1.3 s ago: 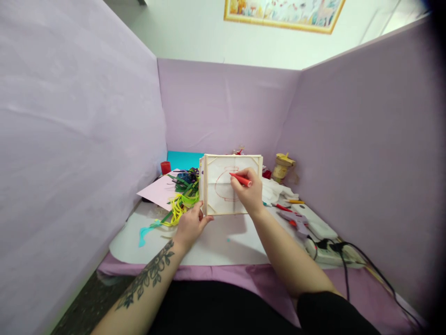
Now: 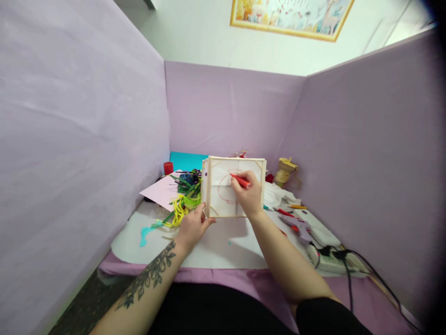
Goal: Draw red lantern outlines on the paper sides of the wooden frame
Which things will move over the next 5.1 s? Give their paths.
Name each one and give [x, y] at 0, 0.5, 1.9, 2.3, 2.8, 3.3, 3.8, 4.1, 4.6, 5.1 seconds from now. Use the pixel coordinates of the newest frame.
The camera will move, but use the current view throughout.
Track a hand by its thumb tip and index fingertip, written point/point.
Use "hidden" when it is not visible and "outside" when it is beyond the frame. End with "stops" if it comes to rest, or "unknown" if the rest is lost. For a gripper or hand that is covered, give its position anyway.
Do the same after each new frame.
red marker pen: [241, 181] [241, 181] [236, 186] [234, 188] [235, 190] [234, 193] [233, 194] [233, 194] [235, 197] [236, 200]
right hand: [235, 180]/[236, 180] [235, 179]/[237, 180] [229, 184]/[231, 187] [228, 186]/[230, 190] [228, 189]/[231, 191] [227, 192]/[230, 194] [226, 194]/[230, 196] [227, 195]/[230, 196] [229, 197]/[231, 199] [231, 201]/[234, 203]

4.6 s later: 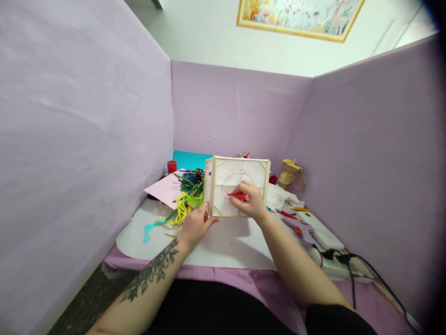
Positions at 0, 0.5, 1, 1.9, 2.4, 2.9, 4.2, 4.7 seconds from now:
right hand: [233, 197]/[235, 198] [235, 200]/[237, 202] [236, 201]/[238, 204] [232, 189]/[234, 191] [231, 191]/[233, 193] [231, 191]/[233, 194] [236, 193]/[238, 192] [232, 187]/[234, 189]

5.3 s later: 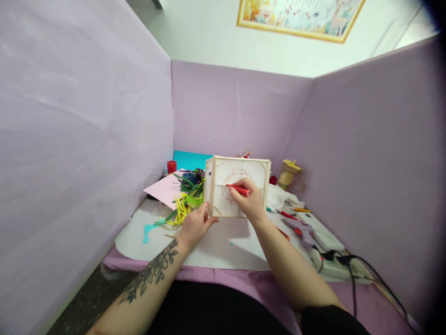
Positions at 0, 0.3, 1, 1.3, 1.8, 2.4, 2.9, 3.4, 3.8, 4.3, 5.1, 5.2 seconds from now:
wooden lantern frame with paper sides: [238, 186] [238, 187] [238, 187] [238, 187] [238, 187] [238, 188] [238, 188] [238, 188] [239, 188] [239, 189] [241, 196] [241, 196]
red marker pen: [238, 189] [239, 191] [237, 195] [238, 196] [247, 196] [283, 202] [276, 205] [275, 206] [276, 207] [276, 206] [281, 204] [280, 204]
left hand: [216, 218]/[210, 205] [216, 217]/[209, 205] [216, 218]/[209, 205] [216, 218]/[209, 205] [216, 218]/[209, 205] [215, 217]/[208, 205] [217, 217]/[209, 205] [217, 217]/[209, 205] [217, 216]/[209, 205] [218, 218]/[210, 206] [216, 220]/[212, 215] [216, 218]/[211, 214]
right hand: [232, 188]/[234, 191] [232, 190]/[233, 192] [231, 194]/[232, 197] [231, 195]/[232, 198] [239, 194]/[241, 196] [278, 196]/[279, 193] [269, 201]/[272, 197] [269, 202]/[272, 197] [267, 202]/[272, 198] [267, 202]/[274, 197] stops

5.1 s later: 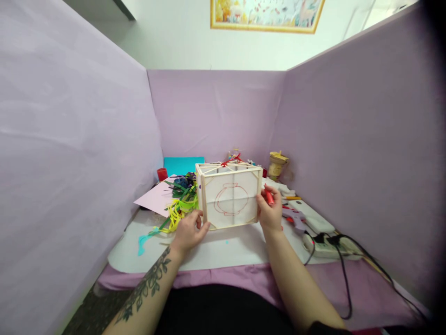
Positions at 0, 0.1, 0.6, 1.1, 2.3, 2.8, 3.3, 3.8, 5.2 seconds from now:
wooden lantern frame with paper sides: [229, 195] [229, 195] [233, 196] [239, 189] [230, 189] [230, 190] [230, 189] [227, 184] [237, 184]
red marker pen: [268, 197] [267, 198] [273, 204] [282, 208] hidden [251, 181] [257, 180] [262, 153] [282, 203]
left hand: [208, 222]/[204, 218] [207, 220]/[203, 217] [208, 224]/[202, 227] [206, 221]/[204, 222] [212, 220]/[203, 208] [212, 222]/[203, 210] [212, 222]/[203, 210] [207, 215]/[200, 201] unknown
right hand: [258, 195]/[265, 188] [257, 196]/[263, 190] [264, 201]/[269, 199] [273, 204]/[274, 204] unknown

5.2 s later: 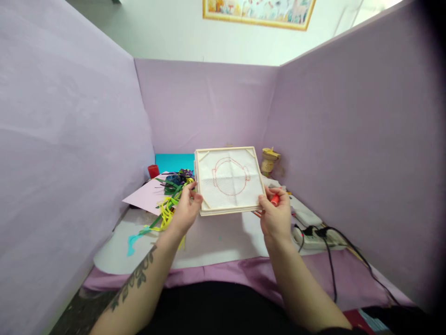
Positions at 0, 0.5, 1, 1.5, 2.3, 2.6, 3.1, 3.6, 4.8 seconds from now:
red marker pen: [273, 199] [292, 189] [234, 179] [273, 179] [268, 194] [267, 193] [267, 193] [266, 194] [264, 197]
right hand: [260, 195]/[270, 192] [289, 185]/[280, 179] [228, 185]/[227, 183] [260, 178]/[262, 178] [258, 192]/[259, 189] [258, 191]/[259, 189] [259, 191]/[259, 189] [258, 192]/[258, 190] [255, 195]/[255, 194]

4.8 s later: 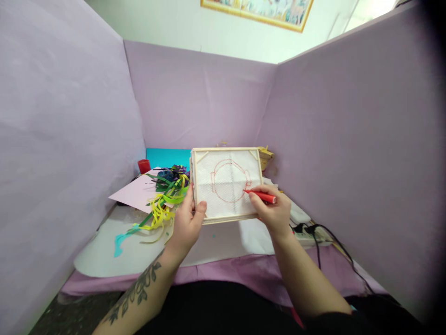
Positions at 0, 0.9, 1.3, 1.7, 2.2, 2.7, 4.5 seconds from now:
red marker pen: [261, 195] [257, 199] [254, 201] [254, 202] [255, 203] [251, 184] [219, 182]
left hand: [204, 202]/[192, 183] [203, 203]/[191, 184] [203, 202]/[191, 184] [203, 203]/[191, 184] [203, 203]/[191, 184] [191, 191]/[183, 176] [190, 192]/[184, 177]
right hand: [252, 193]/[252, 192] [249, 197]/[248, 196] [247, 200]/[246, 198] [245, 202]/[245, 200] [246, 202]/[246, 200] [241, 187]/[240, 186] [214, 187]/[213, 186]

